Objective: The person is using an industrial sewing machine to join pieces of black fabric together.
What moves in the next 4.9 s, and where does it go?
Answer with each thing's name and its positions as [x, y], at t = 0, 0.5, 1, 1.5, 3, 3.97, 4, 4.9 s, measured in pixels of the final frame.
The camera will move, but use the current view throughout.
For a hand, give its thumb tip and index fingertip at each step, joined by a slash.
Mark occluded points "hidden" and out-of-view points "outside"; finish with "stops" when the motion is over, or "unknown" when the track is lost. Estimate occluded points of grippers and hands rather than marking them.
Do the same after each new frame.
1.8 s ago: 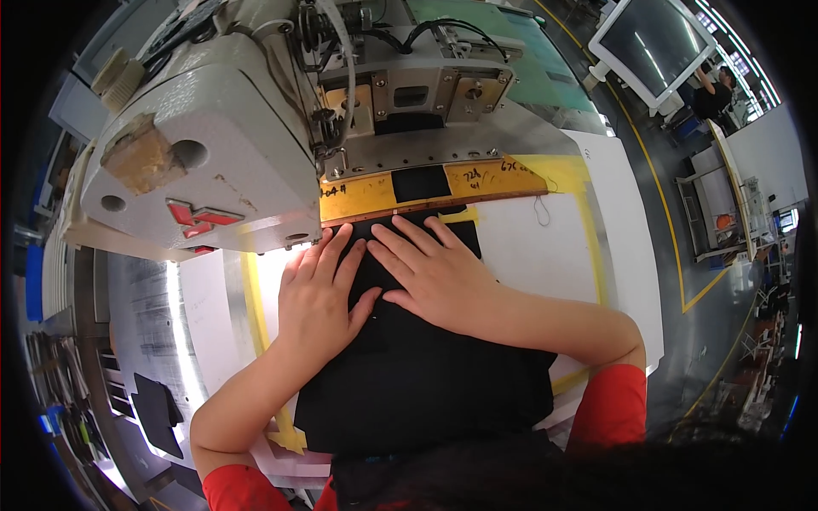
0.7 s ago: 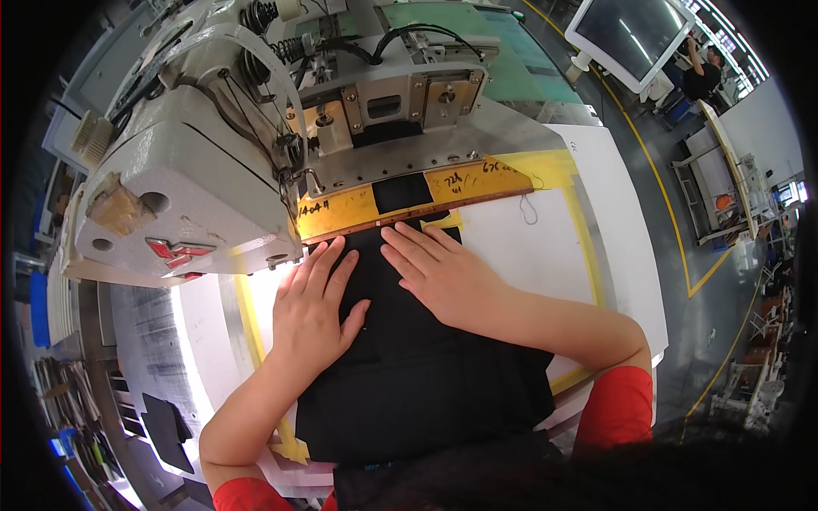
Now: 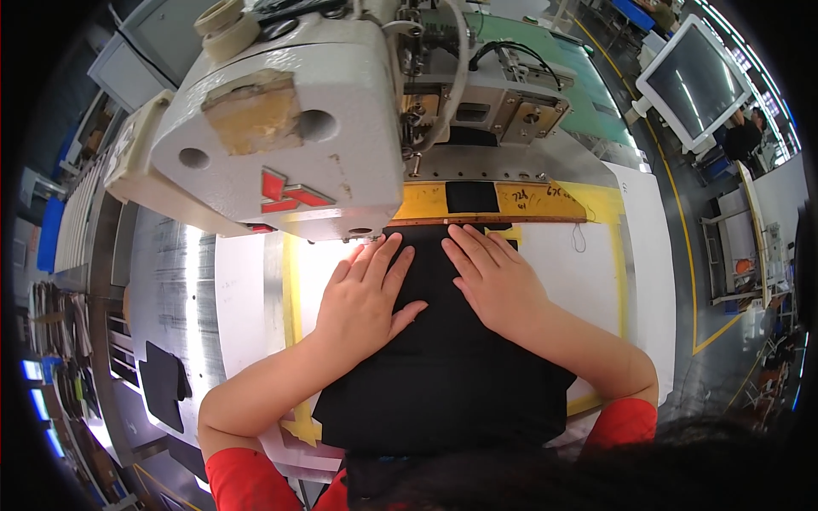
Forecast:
black fabric panel: [429, 278] [436, 280] [436, 279] [436, 279] [412, 270] stops
left hand: [415, 303]/[407, 250] [419, 302]/[408, 249] [414, 304]/[406, 249] [411, 303]/[404, 249] [484, 311]/[487, 259] [487, 304]/[486, 251] stops
right hand: [456, 282]/[450, 240] [470, 282]/[466, 241] [465, 283]/[467, 241] [462, 284]/[461, 241] [493, 280]/[493, 245] [513, 279]/[505, 245] stops

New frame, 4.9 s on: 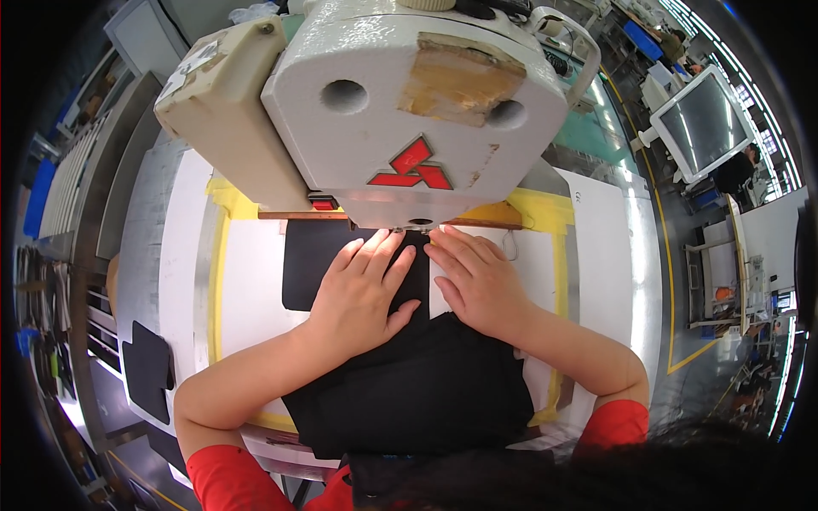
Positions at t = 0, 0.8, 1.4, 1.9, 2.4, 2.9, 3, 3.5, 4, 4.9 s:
black fabric panel: [330, 262] [318, 252] [363, 250] [421, 243] [685, 335] [594, 424] [600, 427] [581, 440] [581, 440] hidden
black fabric piece with tab: [150, 364] [150, 364] [130, 346] [137, 344] hidden hidden hidden hidden [210, 316] [204, 297]
left hand: [409, 301]/[411, 247] [384, 273]/[397, 250] [145, 353]/[134, 345] [143, 347]/[138, 343] [128, 318]/[121, 315] [137, 289]/[132, 296] [133, 283]/[128, 292] [134, 282]/[131, 296] [227, 272]/[222, 242] [200, 234]/[203, 221]
right hand: [440, 280]/[431, 246] [416, 337]/[390, 294] [427, 302]/[401, 266] [489, 264]/[484, 234] [719, 355]/[725, 355] [590, 427]/[594, 419] [617, 429]/[622, 423] [576, 443]/[581, 431] [664, 391]/[659, 380] [295, 283]/[259, 277]

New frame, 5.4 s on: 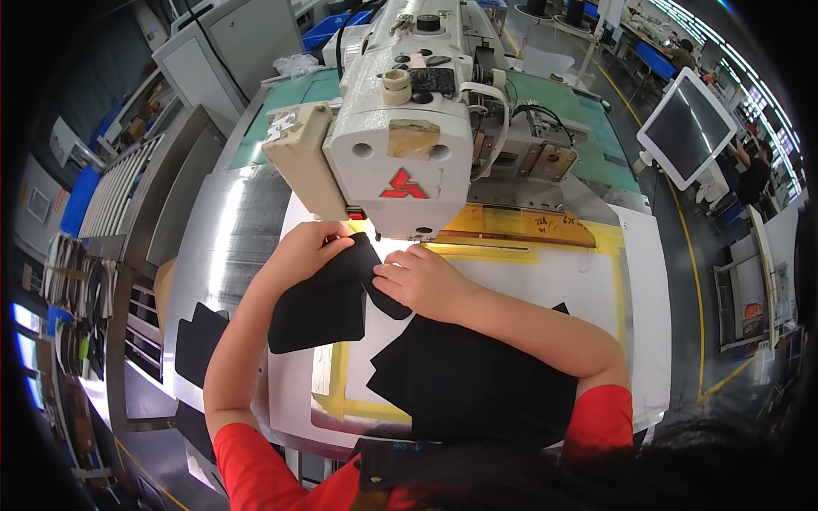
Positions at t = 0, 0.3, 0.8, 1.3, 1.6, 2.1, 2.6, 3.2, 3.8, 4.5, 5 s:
black fabric piece with tab: [332, 291] [367, 271] [474, 253] [484, 249] [485, 247] [497, 222] stops
left hand: [348, 244]/[337, 244] [366, 212]/[357, 194] [446, 305]/[454, 265] [466, 291]/[462, 241] [465, 291]/[460, 241] [457, 300]/[458, 245] [461, 301]/[458, 251] [457, 301]/[453, 256] [451, 300]/[453, 257] [447, 301]/[445, 258] [451, 307]/[449, 260]
right hand: [392, 289]/[381, 282] [422, 272]/[415, 262] [522, 275]/[514, 251] [489, 296]/[497, 251] [486, 299]/[499, 253] [493, 296]/[507, 252] [499, 299]/[509, 255] stops

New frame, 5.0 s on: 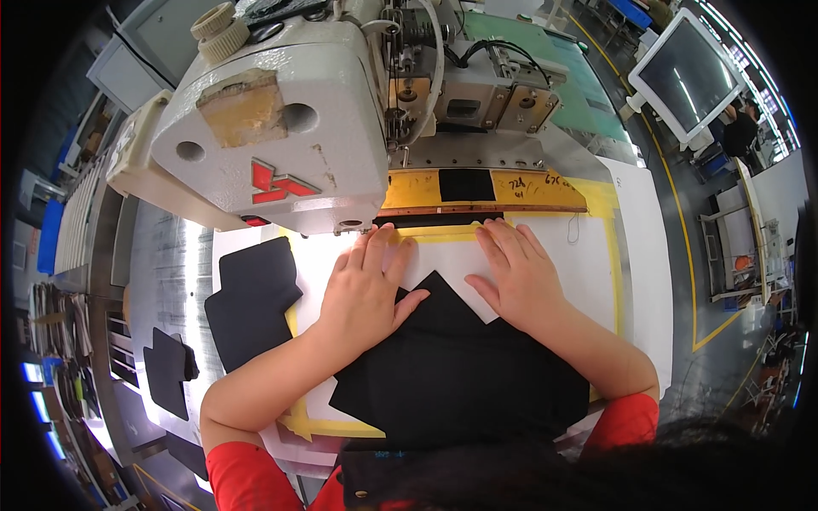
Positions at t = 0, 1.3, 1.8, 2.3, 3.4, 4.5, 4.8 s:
black fabric panel: [456, 365] [433, 302] [439, 277] [441, 276] [413, 278] [430, 277] [429, 276]
left hand: [417, 292]/[407, 239] [406, 287]/[395, 270] [408, 289]/[396, 242] stops
right hand: [472, 278]/[482, 230] [440, 256]/[442, 247] [414, 220]/[422, 211] [412, 221]/[419, 210] [435, 280]/[431, 236] [455, 280]/[458, 234] [456, 279]/[457, 236]

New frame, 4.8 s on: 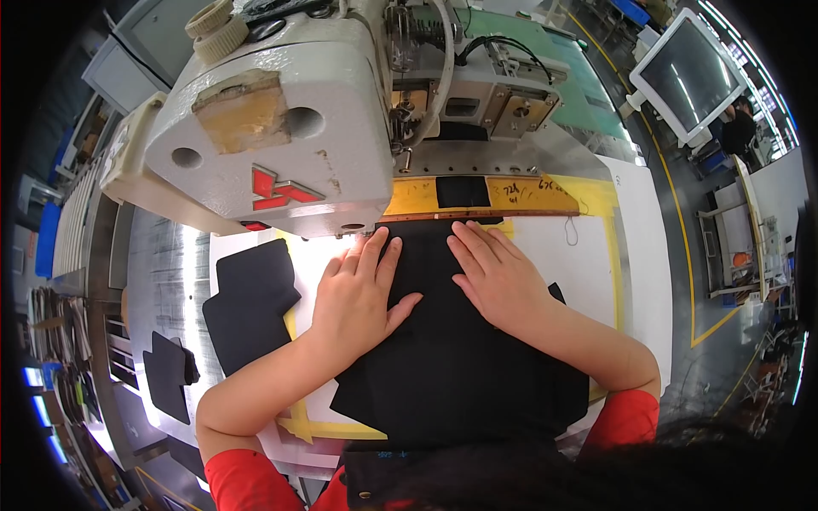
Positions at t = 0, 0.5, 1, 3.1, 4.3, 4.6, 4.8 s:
black fabric panel: [427, 277] [424, 274] [422, 276] [420, 262] [400, 263] stops
left hand: [410, 295]/[395, 239] [409, 293]/[391, 237] [404, 289]/[392, 234] [510, 336]/[521, 309] [475, 282]/[474, 236] stops
right hand: [455, 281]/[455, 238] [456, 278]/[451, 235] [452, 277]/[446, 235] [497, 250]/[492, 241] [512, 253]/[496, 236] [504, 262]/[488, 236] [504, 263]/[489, 234]

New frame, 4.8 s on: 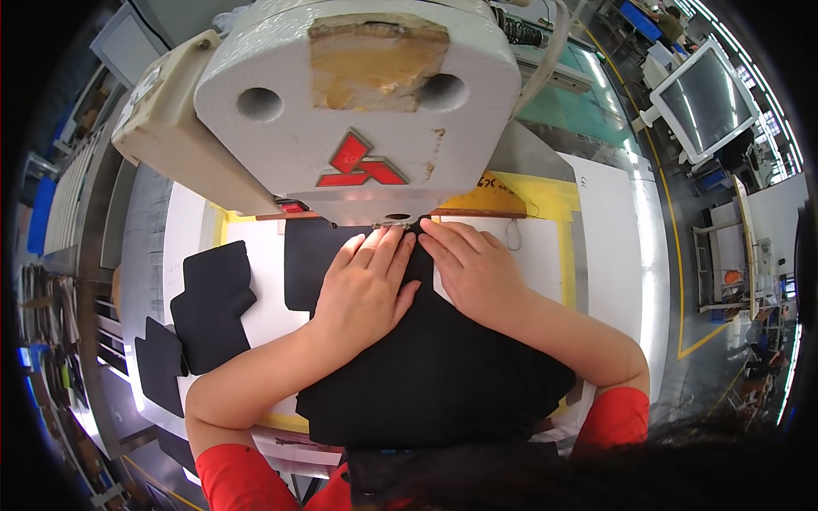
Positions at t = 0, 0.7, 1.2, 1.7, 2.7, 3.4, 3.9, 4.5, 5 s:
black fabric piece with tab: hidden hidden hidden hidden [383, 191] [673, 362] hidden hidden hidden
black fabric piece with tab: [213, 304] [213, 304] [213, 304] [213, 304] [250, 349] [265, 291] [270, 307] [252, 288] [363, 223]
black fabric panel: [327, 259] [326, 257] [319, 255] [314, 248] [358, 240] [673, 386] hidden hidden hidden
left hand: [411, 283]/[410, 235] [406, 281]/[408, 232] [397, 277]/[399, 231] [376, 276]/[397, 241] [228, 338]/[224, 320] [256, 246]/[252, 246] [254, 252]/[250, 252] [246, 237]/[240, 231] [310, 291]/[316, 270]
right hand: [443, 266]/[425, 235] [441, 265]/[425, 234] [431, 264]/[417, 236] [403, 329]/[391, 282] [433, 294]/[412, 260] [678, 408]/[683, 397] [644, 396]/[644, 391] [298, 287]/[285, 276] [417, 246]/[409, 221]

